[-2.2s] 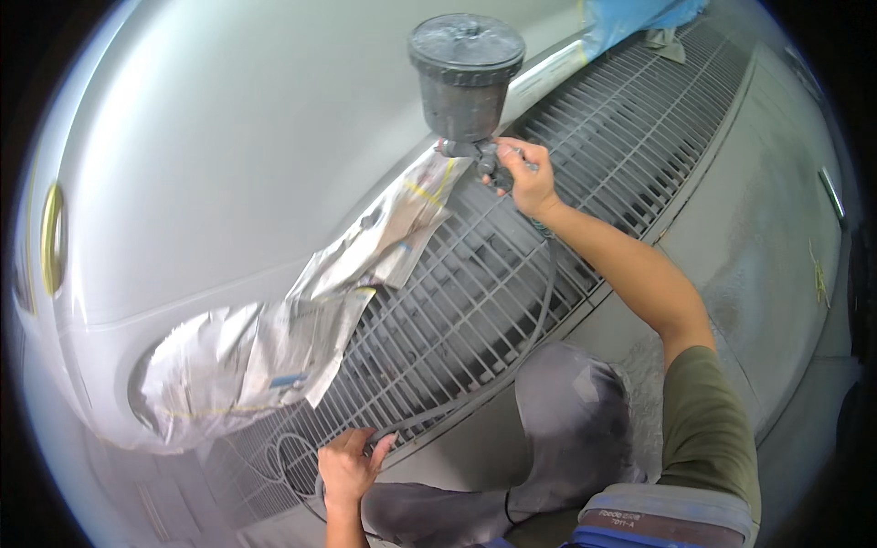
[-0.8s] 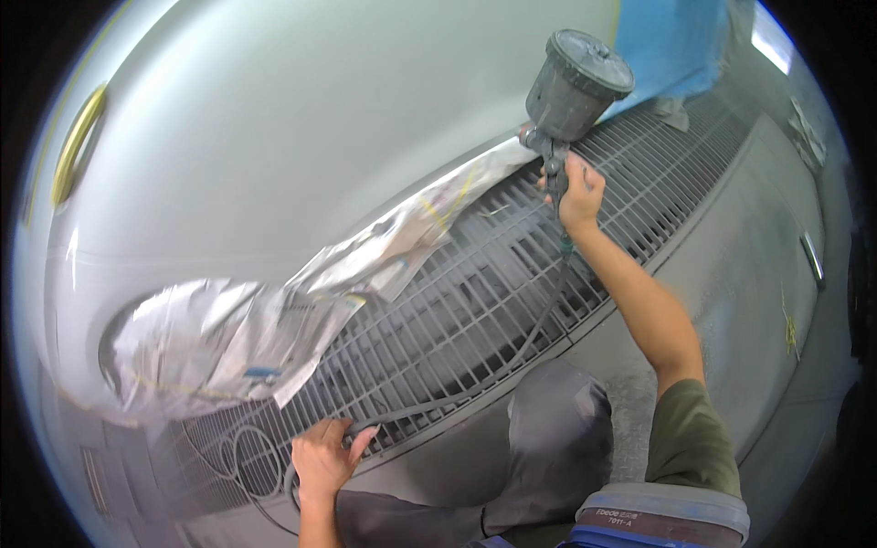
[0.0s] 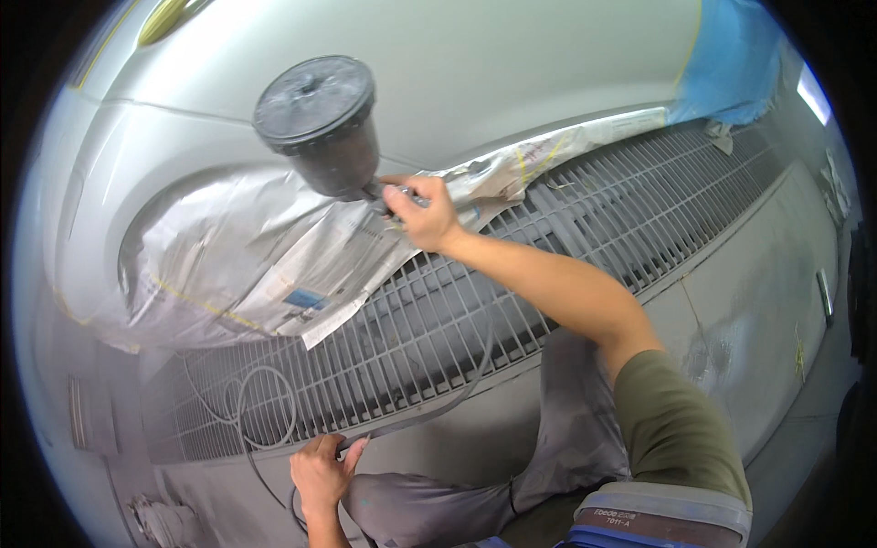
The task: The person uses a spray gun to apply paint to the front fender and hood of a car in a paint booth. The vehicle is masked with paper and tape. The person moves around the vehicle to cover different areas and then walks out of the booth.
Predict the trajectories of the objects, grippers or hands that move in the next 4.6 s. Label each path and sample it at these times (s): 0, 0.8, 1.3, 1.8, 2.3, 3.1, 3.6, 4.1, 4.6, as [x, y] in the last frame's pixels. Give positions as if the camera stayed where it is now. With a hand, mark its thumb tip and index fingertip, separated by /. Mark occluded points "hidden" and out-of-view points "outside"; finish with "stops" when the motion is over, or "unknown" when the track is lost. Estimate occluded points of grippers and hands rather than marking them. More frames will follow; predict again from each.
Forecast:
gray spray gun with paint cup: [343, 162] [712, 98] [743, 87] [646, 74] [320, 160] [667, 60] [748, 76] [730, 54] [461, 49]
gray air hose: [384, 430] [578, 276] [584, 241] [417, 333] [299, 416] [485, 324] [563, 271] [526, 289] [377, 422]
left hand: [366, 441]/[340, 443] [567, 288]/[541, 273] [575, 266]/[548, 247] [387, 338]/[360, 330] [281, 402]/[262, 405] [458, 330]/[428, 321] [551, 286]/[524, 275] [509, 308]/[473, 306] [355, 414]/[336, 416]
right hand: [382, 190]/[376, 186] [718, 126]/[704, 122] [740, 105]/[730, 110] [654, 114]/[635, 116] [342, 210]/[346, 197] [681, 95]/[664, 96] [751, 99]/[738, 99] [727, 79]/[714, 86] [482, 110]/[470, 114]

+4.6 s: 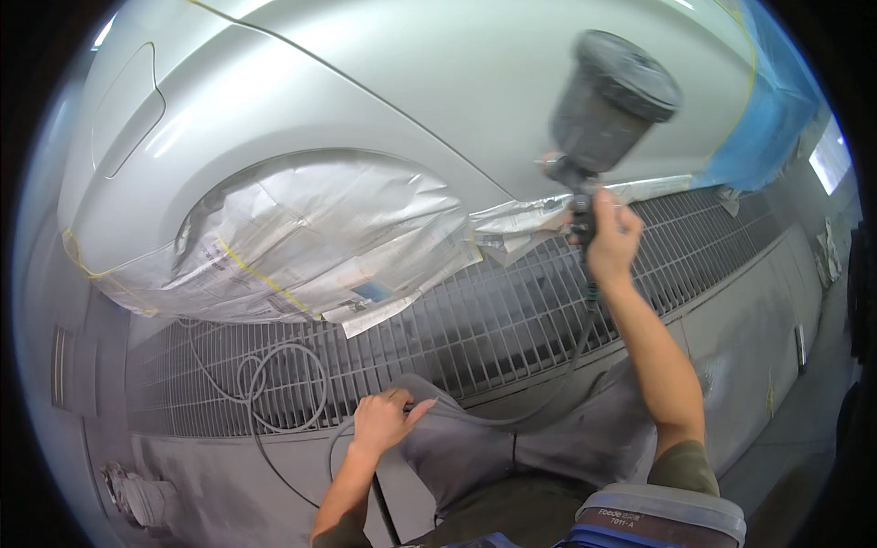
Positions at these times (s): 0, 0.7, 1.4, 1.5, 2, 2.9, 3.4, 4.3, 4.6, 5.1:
gray spray gun with paint cup: [593, 140] [515, 117] [758, 155] [767, 159] [776, 152] [496, 90] [442, 50] [776, 141] [787, 147] [761, 111]
gray air hose: [449, 412] [453, 411] [589, 328] [601, 321] [606, 305] [448, 412] [444, 403] [603, 323] [618, 309] [567, 328]
left hand: [431, 405]/[408, 406] [435, 409]/[412, 409] [582, 333]/[562, 325] [593, 326]/[574, 317] [597, 320]/[578, 311] [432, 401]/[413, 405] [427, 399]/[407, 402] [593, 326]/[573, 321] [610, 316]/[591, 311] [552, 332]/[533, 329]
right hand: [599, 194]/[583, 189] [544, 161]/[526, 158] [760, 177]/[747, 176] [768, 178]/[756, 178] [772, 166]/[764, 172] [518, 158]/[507, 152] [483, 105]/[466, 126] [780, 163]/[768, 164] [787, 162]/[777, 165] [763, 132]/[750, 140]

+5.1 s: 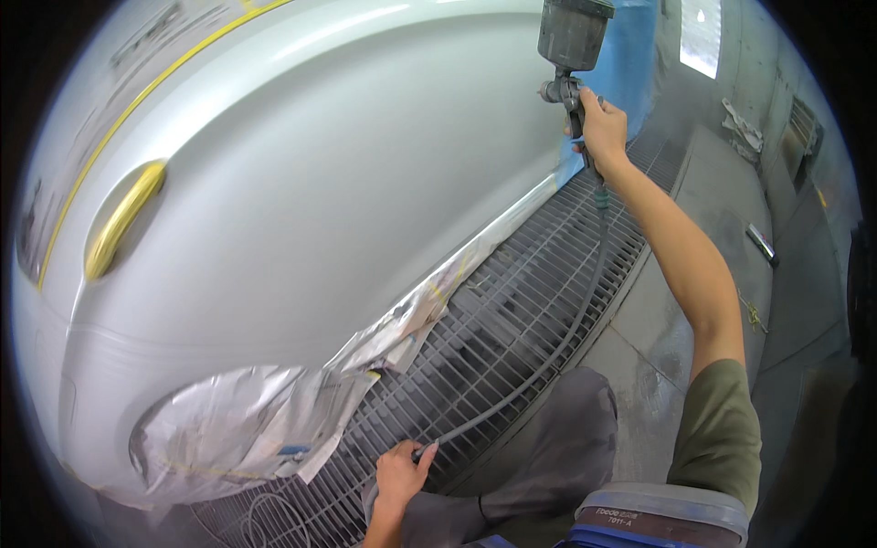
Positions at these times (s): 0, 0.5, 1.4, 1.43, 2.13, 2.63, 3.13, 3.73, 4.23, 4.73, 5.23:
gray spray gun with paint cup: [569, 64] [165, 273] [382, 88] [409, 77] [629, 53] [603, 40] [267, 100] [76, 302] [426, 40] [616, 30] [613, 12]
gray air hose: [452, 434] [400, 516] [431, 478] [434, 473] [502, 384] [470, 402] [406, 501] [386, 519] [412, 479] [465, 458] [415, 469]
left hand: [435, 447]/[418, 448] [381, 515]/[375, 518] [411, 483]/[399, 489] [415, 479]/[402, 485] [482, 399]/[465, 405] [456, 422]/[439, 424] [386, 505]/[377, 508] [371, 528]/[365, 532] [391, 489]/[379, 500] [442, 486]/[419, 506] [401, 502]/[382, 524]
right hand: [583, 89]/[573, 111] [190, 317]/[222, 315] [424, 104]/[415, 138] [453, 96]/[440, 129] [641, 71]/[630, 82] [611, 57]/[605, 75] [302, 120]/[327, 163] [88, 303]/[120, 314] [469, 61]/[453, 95] [632, 50]/[618, 63] [611, 33]/[600, 46]

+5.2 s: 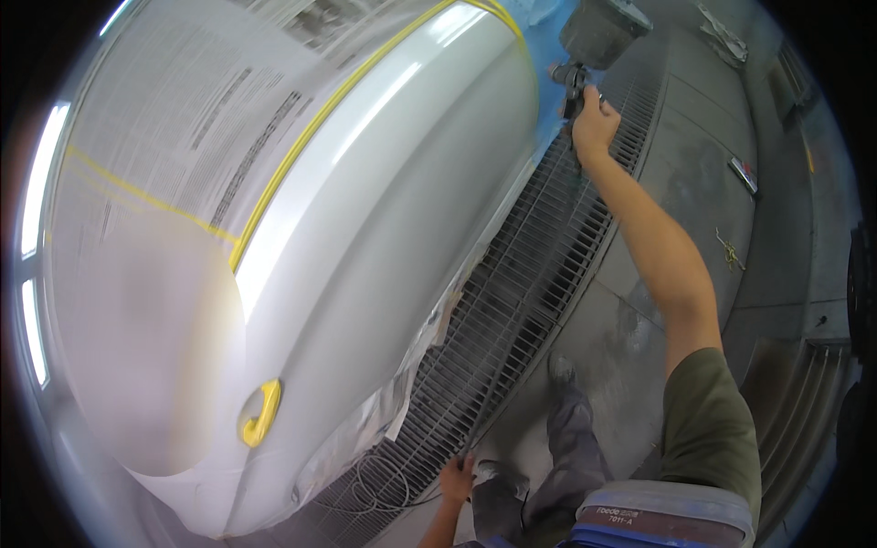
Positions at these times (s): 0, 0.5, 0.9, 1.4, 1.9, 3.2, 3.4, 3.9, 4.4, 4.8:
gray spray gun with paint cup: [589, 52] [386, 362] [291, 460] [369, 342] [558, 101] [282, 335] [237, 417] [215, 464] [314, 251] [498, 52]
gray air hose: [474, 436] [421, 529] [425, 545] [454, 513] [508, 453] [457, 515] [458, 526] [463, 522] [500, 476] [536, 427]
left hand: [472, 456]/[465, 469] [414, 542]/outside outside [442, 530]/[437, 539] [498, 471]/[484, 483] [444, 529]/[439, 536] [449, 538]/[446, 544] [457, 537]/[455, 545] [486, 495]/[477, 503] [521, 451]/[507, 465]
right hand: [586, 86]/[573, 100] [401, 405]/[388, 394] [315, 485]/[310, 470] [395, 385]/[386, 369] [576, 141]/[559, 139] [321, 389]/[335, 359] [271, 455]/[281, 429] [246, 482]/[251, 468] [356, 287]/[364, 271] [539, 79]/[528, 88]

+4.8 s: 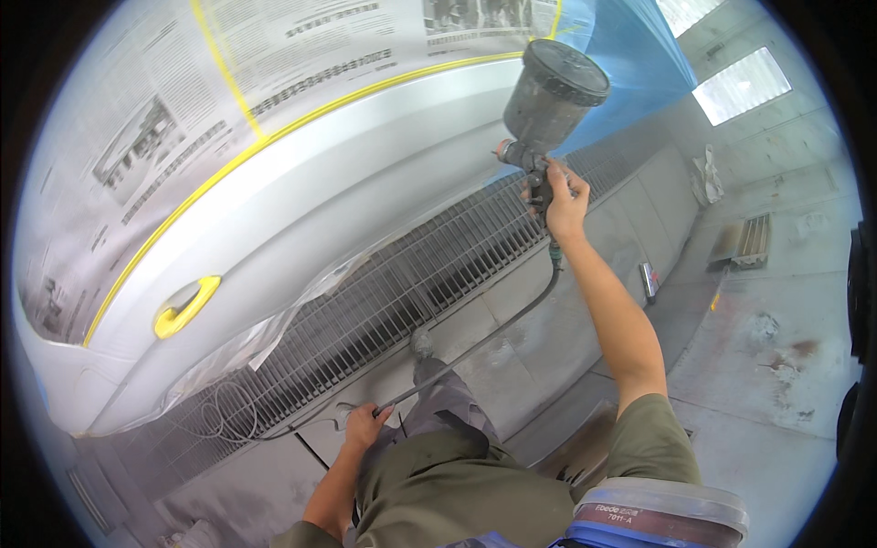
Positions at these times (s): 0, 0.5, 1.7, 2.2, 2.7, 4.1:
gray spray gun with paint cup: [540, 126] [626, 99] [90, 354] [149, 245] [528, 89] [122, 229]
gray air hose: [407, 393] [424, 369] [322, 455] [330, 434] [384, 386] [324, 441]
left hand: [391, 409]/[374, 419] [409, 387]/[394, 396] [315, 469]/[314, 477] [318, 450]/[316, 458] [368, 404]/[354, 414] [312, 457]/[311, 464]
right hand: [552, 163]/[538, 158] [625, 129]/[613, 134] [107, 378]/[125, 366] [174, 278]/[193, 276] [541, 131]/[524, 134] [141, 259]/[177, 266]

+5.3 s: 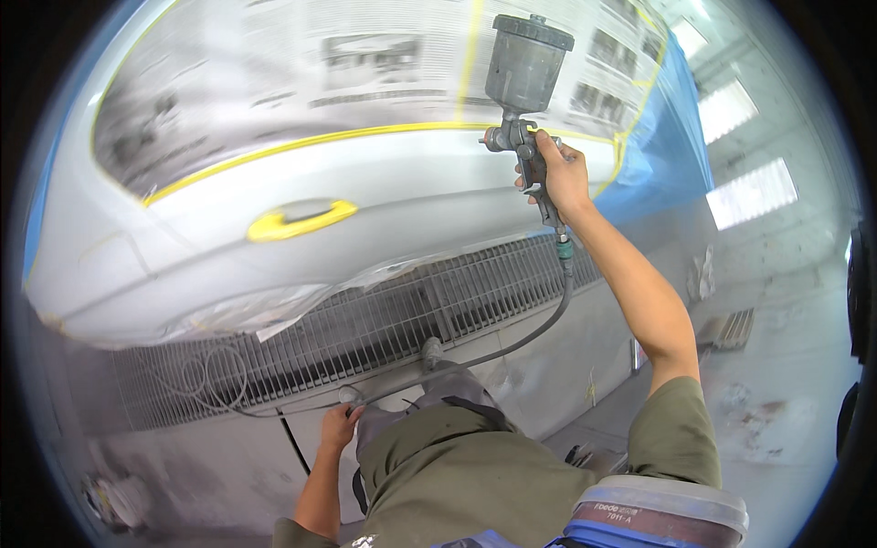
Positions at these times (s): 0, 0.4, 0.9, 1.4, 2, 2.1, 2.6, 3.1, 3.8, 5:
gray spray gun with paint cup: [518, 101] [639, 144] [674, 147] [521, 85] [155, 149] [244, 114] [661, 159] [638, 244] [413, 342] [393, 343]
gray air hose: [380, 396] [437, 368] [473, 346] [388, 377] [353, 411] [366, 412] [435, 369] [379, 367] [320, 423] [318, 370]
left hand: [363, 409]/[350, 418] [418, 381]/[398, 390] [454, 357]/[434, 368] [372, 386]/[357, 392] [337, 430]/[330, 438] [344, 428]/[337, 434] [417, 379]/[397, 387] [359, 377]/[341, 386] [303, 423]/[292, 425] [324, 359]/[316, 358]
right hand: [537, 132]/[527, 155] [646, 170]/[633, 182] [673, 164]/[668, 177] [541, 109]/[541, 139] [193, 167]/[222, 195] [287, 144]/[308, 176] [661, 180]/[648, 188] [620, 265]/[612, 264] [404, 368]/[408, 363] [377, 365]/[380, 359]

